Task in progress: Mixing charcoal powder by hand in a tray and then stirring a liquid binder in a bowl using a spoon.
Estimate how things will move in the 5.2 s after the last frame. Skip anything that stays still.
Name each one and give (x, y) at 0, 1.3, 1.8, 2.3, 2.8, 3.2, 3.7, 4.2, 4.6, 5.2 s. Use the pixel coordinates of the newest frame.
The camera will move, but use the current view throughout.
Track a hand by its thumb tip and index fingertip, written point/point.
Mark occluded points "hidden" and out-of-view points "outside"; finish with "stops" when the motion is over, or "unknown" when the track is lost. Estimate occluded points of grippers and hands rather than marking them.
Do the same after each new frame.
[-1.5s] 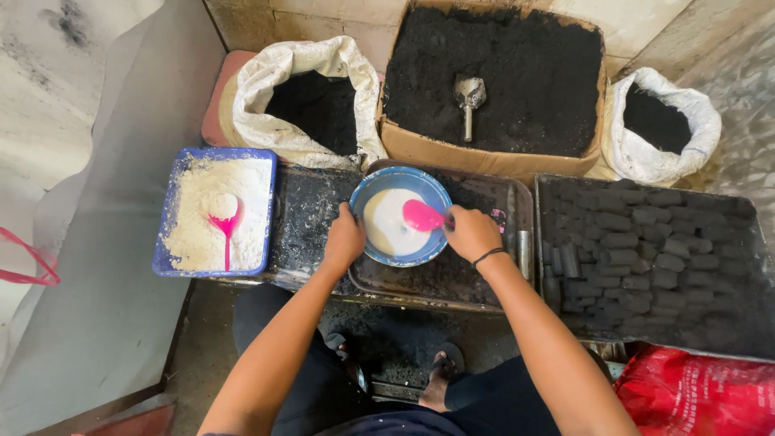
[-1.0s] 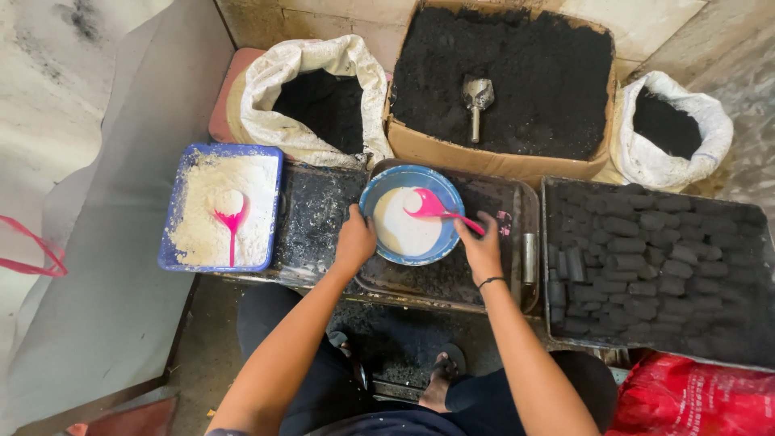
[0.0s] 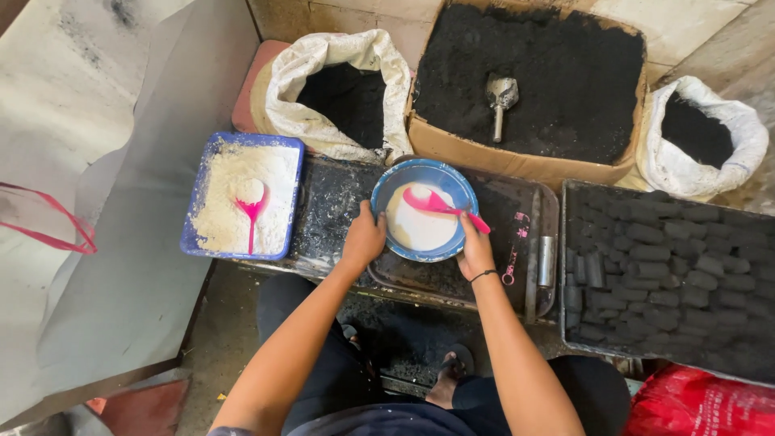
round blue plastic bowl: (424, 210) (423, 206) (418, 208) (419, 208) (420, 208) (431, 208) (438, 208) (439, 210) (441, 210) (465, 216)
pink plastic spoon: (441, 205) (435, 201) (430, 203) (431, 202) (434, 204) (445, 205) (459, 205) (458, 207) (459, 209) (483, 215)
flour-coated pink plastic spoon: (252, 207) (242, 199) (212, 222) (240, 213) (267, 193) (380, 186) (422, 215) (362, 191) (246, 200) (258, 208)
left hand: (383, 215)/(374, 207) (243, 234)/(239, 241) (220, 250)/(214, 260) (232, 235)/(243, 243) (253, 219)/(262, 225) (350, 213)/(351, 212) (382, 242)/(378, 233) (334, 222)/(336, 223) (240, 219)/(238, 231) (434, 215)/(421, 207)
right hand: (461, 213)/(468, 207) (457, 213)/(468, 205) (451, 213)/(463, 203) (454, 216)/(464, 207) (454, 214)/(465, 205) (465, 215)/(477, 207) (474, 216)/(485, 208) (476, 217)/(486, 210) (476, 219)/(487, 213) (506, 230)/(549, 221)

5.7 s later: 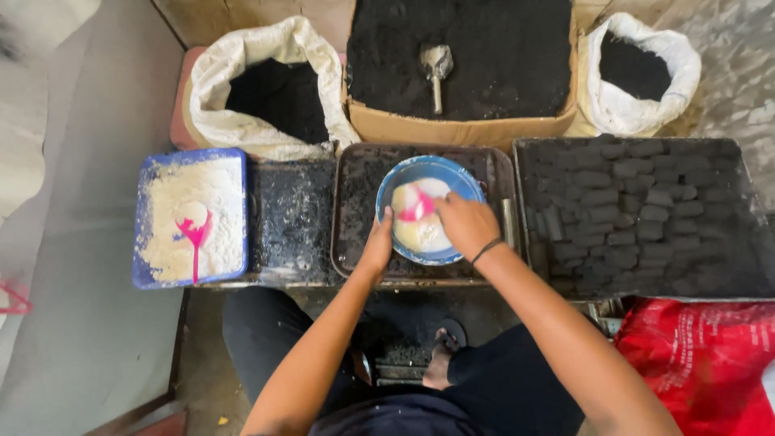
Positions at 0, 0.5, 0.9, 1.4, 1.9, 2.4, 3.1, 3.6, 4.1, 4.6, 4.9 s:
round blue plastic bowl: (430, 210) (425, 217) (418, 215) (408, 210) (412, 216) (419, 217) (414, 202) (416, 211) (408, 215) (405, 213) (406, 208)
pink plastic spoon: (423, 206) (430, 205) (444, 216) (431, 230) (412, 234) (402, 215) (398, 213) (409, 202) (427, 200) (421, 213) (396, 223)
left hand: (398, 199)/(391, 198) (390, 202)/(386, 205) (380, 201)/(378, 206) (372, 204)/(365, 204) (377, 209)/(369, 211) (382, 212)/(377, 213) (378, 201)/(372, 201) (382, 201)/(376, 203) (374, 198)/(370, 201) (370, 196)/(365, 200) (370, 194)/(365, 198)
right hand: (442, 211)/(437, 211) (451, 214)/(445, 214) (470, 223)/(467, 224) (448, 246)/(451, 240) (430, 250)/(428, 242) (421, 241)/(419, 227) (418, 234)/(414, 223) (427, 220)/(421, 212) (446, 218)/(442, 208) (444, 227)/(440, 220) (421, 240)/(414, 233)

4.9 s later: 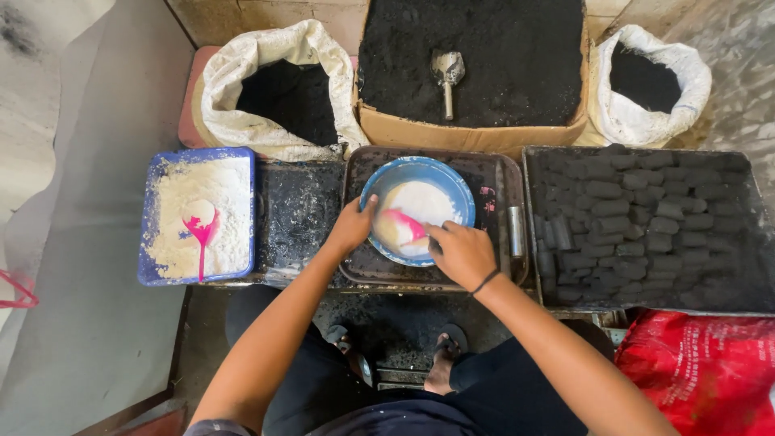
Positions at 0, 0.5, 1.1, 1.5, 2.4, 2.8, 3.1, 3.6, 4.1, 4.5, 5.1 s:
round blue plastic bowl: (418, 211) (410, 211) (413, 209) (419, 207) (404, 208) (404, 208) (404, 215) (411, 216) (410, 219) (402, 216) (399, 217)
pink plastic spoon: (408, 225) (413, 224) (412, 226) (413, 214) (427, 224) (423, 206) (419, 242) (405, 222) (423, 196) (425, 229) (425, 235)
left hand: (383, 195)/(376, 199) (375, 196)/(369, 200) (376, 199)/(369, 203) (378, 201)/(375, 205) (366, 204)/(361, 208) (367, 204)/(360, 207) (366, 206)/(359, 209) (374, 204)/(368, 207) (369, 197)/(367, 201) (361, 194)/(358, 194) (357, 194)/(350, 195)
right hand: (432, 243)/(425, 236) (435, 243)/(429, 233) (438, 244)/(431, 234) (434, 232)/(428, 226) (448, 235)/(445, 229) (441, 232)/(436, 219) (444, 255)/(434, 247) (429, 231)/(421, 226) (442, 215)/(437, 209) (446, 237)/(442, 232) (447, 243)/(446, 239)

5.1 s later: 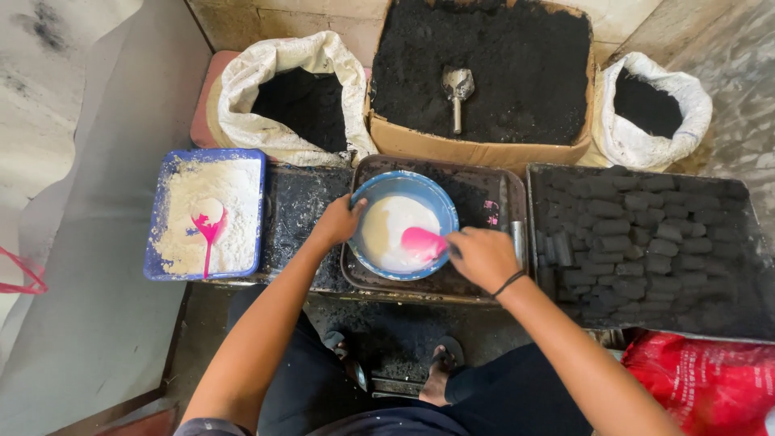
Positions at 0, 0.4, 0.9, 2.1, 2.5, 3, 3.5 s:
round blue plastic bowl: (403, 224) (419, 223) (424, 233) (431, 228) (417, 226) (420, 229) (421, 237)
pink plastic spoon: (429, 243) (413, 230) (421, 219) (431, 212) (453, 226) (446, 240) (448, 228)
left hand: (365, 200)/(356, 201) (377, 204)/(370, 206) (384, 214)/(373, 213) (403, 231)/(386, 223) (386, 217)/(377, 210) (387, 209)/(381, 205) (390, 210)/(379, 205)
right hand: (451, 252)/(450, 248) (431, 243)/(425, 240) (442, 232)/(437, 229) (451, 228)/(446, 224) (476, 234)/(475, 233) (471, 242)/(470, 246) (475, 220)/(471, 226)

